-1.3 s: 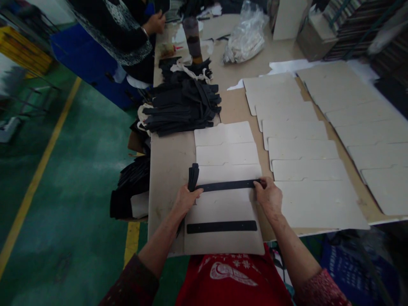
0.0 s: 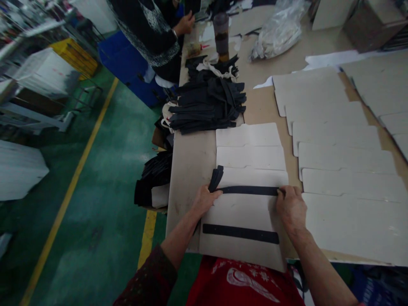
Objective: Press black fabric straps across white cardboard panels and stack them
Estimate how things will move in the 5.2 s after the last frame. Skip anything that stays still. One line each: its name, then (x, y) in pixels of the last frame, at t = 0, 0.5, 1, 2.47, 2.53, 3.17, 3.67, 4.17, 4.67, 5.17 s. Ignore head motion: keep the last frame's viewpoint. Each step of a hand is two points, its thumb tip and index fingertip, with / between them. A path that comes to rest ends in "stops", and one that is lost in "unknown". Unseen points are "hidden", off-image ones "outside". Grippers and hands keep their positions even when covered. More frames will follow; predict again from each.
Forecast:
bundle of black fabric straps: (215, 180) (216, 180) (216, 178) (203, 203) (201, 204) (206, 205) (203, 182) (192, 205) (214, 177) (209, 196)
black fabric strap: (250, 190) (249, 190) (249, 189) (249, 187) (250, 188) (250, 189) (246, 182) (241, 223) (243, 241) (243, 241)
white cardboard panel: (250, 186) (250, 186) (250, 186) (250, 186) (250, 186) (249, 187) (247, 185) (244, 230) (244, 246) (244, 246)
white cardboard panel: (250, 158) (250, 158) (250, 158) (250, 158) (250, 158) (250, 158) (250, 158) (250, 158) (248, 166) (247, 187)
left hand: (221, 192)/(219, 190) (221, 191)/(220, 188) (221, 187)/(218, 186) (221, 197)/(229, 188) (221, 197)/(229, 188) (217, 198)/(219, 190) (214, 189)/(209, 185) (199, 222)/(199, 216) (212, 186)/(213, 177) (213, 203)/(212, 196)
right hand: (281, 191)/(279, 190) (280, 192)/(280, 192) (280, 192)/(280, 192) (276, 204)/(270, 192) (277, 203)/(271, 190) (280, 198)/(287, 187) (281, 185)/(281, 184) (288, 227)/(289, 226) (275, 181)/(282, 171) (278, 202)/(279, 194)

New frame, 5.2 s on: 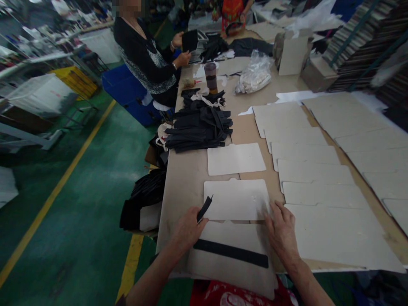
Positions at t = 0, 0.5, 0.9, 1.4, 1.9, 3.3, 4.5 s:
bundle of black fabric straps: (202, 212) (217, 226) (222, 224) (222, 222) (196, 201) (201, 194) (202, 193)
black fabric strap: hidden hidden (232, 216) (233, 221) (234, 209) (235, 199) (236, 199)
left hand: (206, 218)/(205, 212) (231, 231)/(233, 236) (236, 231)/(235, 237) (235, 229)/(234, 234) (206, 212)/(205, 212) (211, 201)/(206, 202) (212, 201)/(207, 203)
right hand: (265, 214)/(266, 206) (235, 216)/(231, 204) (236, 219)/(235, 213) (237, 222)/(238, 222) (263, 207)/(265, 208) (263, 196)/(264, 193) (263, 197)/(264, 193)

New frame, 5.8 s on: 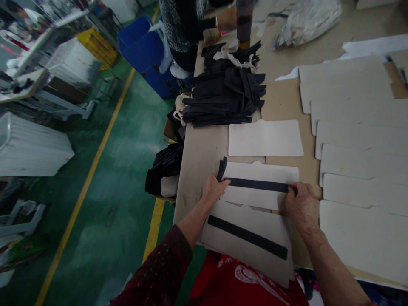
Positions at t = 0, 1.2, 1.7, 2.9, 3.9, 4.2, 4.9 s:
bundle of black fabric straps: (221, 172) (219, 172) (230, 177) (224, 168) (207, 214) (201, 213) (233, 148)
black fabric strap: (258, 184) (257, 184) (266, 184) (261, 197) (248, 278) (240, 262) (261, 239)
white cardboard panel: (259, 184) (259, 184) (259, 184) (259, 186) (248, 244) (240, 236) (242, 227)
left hand: (228, 181)/(224, 182) (229, 181)/(222, 179) (231, 181)/(230, 180) (234, 182)/(224, 176) (214, 226)/(206, 214) (208, 222)/(201, 212) (231, 154)/(230, 145)
right hand: (291, 188)/(289, 185) (290, 188)/(288, 186) (286, 185)/(287, 186) (283, 185)/(285, 178) (280, 246)/(296, 234) (272, 230)/(283, 217) (286, 149)/(292, 142)

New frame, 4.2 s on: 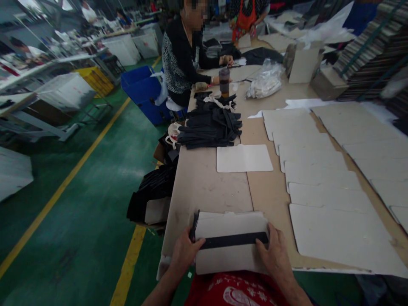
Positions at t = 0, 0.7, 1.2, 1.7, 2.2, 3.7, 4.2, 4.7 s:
bundle of black fabric straps: (193, 229) (221, 166) (212, 190) (230, 197) (233, 196) (210, 175) stops
black fabric strap: (231, 241) (236, 204) stops
white cardboard panel: (231, 242) (229, 233) stops
black fabric strap: hidden hidden hidden hidden (240, 191) (240, 181) stops
white cardboard panel: (244, 158) (242, 159) (242, 180) stops
left hand: (201, 239)/(193, 229) (219, 171)/(219, 164) (215, 196)/(213, 189) (242, 200)/(244, 209) (246, 198)/(244, 207) (218, 184)/(215, 185) stops
right hand: (259, 237)/(266, 224) (261, 166)/(265, 161) (266, 193)/(267, 187) (244, 186)/(240, 177) (247, 191)/(245, 188) (263, 176)/(266, 177) (264, 176)/(265, 176) (264, 176)/(268, 175)

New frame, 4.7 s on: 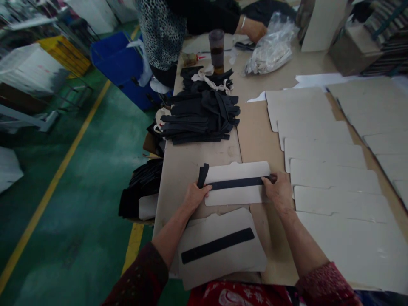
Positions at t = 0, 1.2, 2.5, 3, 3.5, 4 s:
bundle of black fabric straps: (202, 178) (203, 177) (211, 177) (204, 173) (172, 202) (126, 244)
black fabric strap: (237, 183) (239, 183) (238, 183) (238, 182) (233, 182) (211, 246)
white cardboard panel: (237, 184) (237, 184) (237, 184) (238, 183) (235, 186) (210, 263)
left hand: (210, 186)/(207, 188) (211, 185)/(206, 186) (216, 185)/(212, 186) (216, 185)/(203, 178) unknown
right hand: (264, 177)/(269, 175) (265, 178)/(269, 177) (258, 179)/(263, 177) (257, 180)/(273, 171) (251, 176)/(251, 169) (237, 230)/(238, 216)

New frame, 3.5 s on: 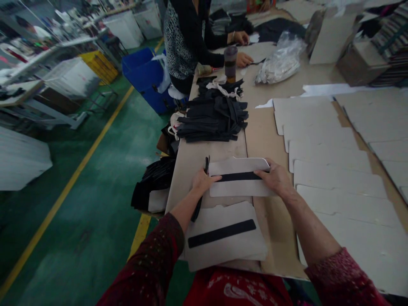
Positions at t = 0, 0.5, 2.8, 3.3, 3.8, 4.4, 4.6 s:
bundle of black fabric straps: (183, 190) (142, 220) hidden (301, 248) (294, 259) (308, 282) (313, 270)
black fabric strap: (238, 176) (215, 231) (230, 217) stops
white cardboard panel: (240, 177) (215, 238) (230, 223) stops
white cardboard panel: (360, 247) (360, 247) (360, 247) (344, 243) (341, 252) (355, 264) (348, 258)
right hand: (255, 171)/(255, 165) (239, 217)/(241, 206) (393, 295)/(379, 287) (402, 279)/(399, 263) (407, 296)/(403, 283) outside outside/(399, 245)

